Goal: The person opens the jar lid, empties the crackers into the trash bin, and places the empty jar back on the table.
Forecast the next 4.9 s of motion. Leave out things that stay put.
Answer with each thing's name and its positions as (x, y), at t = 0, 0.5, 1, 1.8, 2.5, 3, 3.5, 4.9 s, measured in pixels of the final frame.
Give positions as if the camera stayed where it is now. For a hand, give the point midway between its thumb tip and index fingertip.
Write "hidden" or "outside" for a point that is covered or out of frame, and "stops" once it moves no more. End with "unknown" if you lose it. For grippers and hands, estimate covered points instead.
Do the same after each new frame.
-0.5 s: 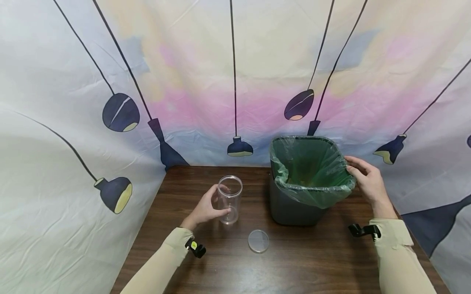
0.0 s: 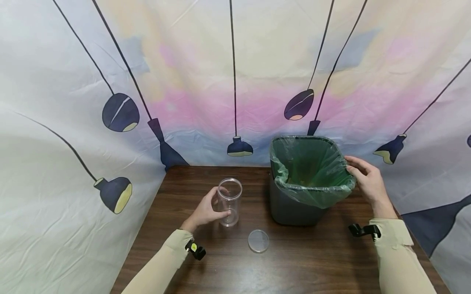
clear plastic jar: (230, 203) (230, 204) (229, 205) (229, 207) (229, 210) (229, 211) (229, 213) hidden
left hand: (222, 203) (222, 204) (222, 206) (222, 208) (222, 211) stops

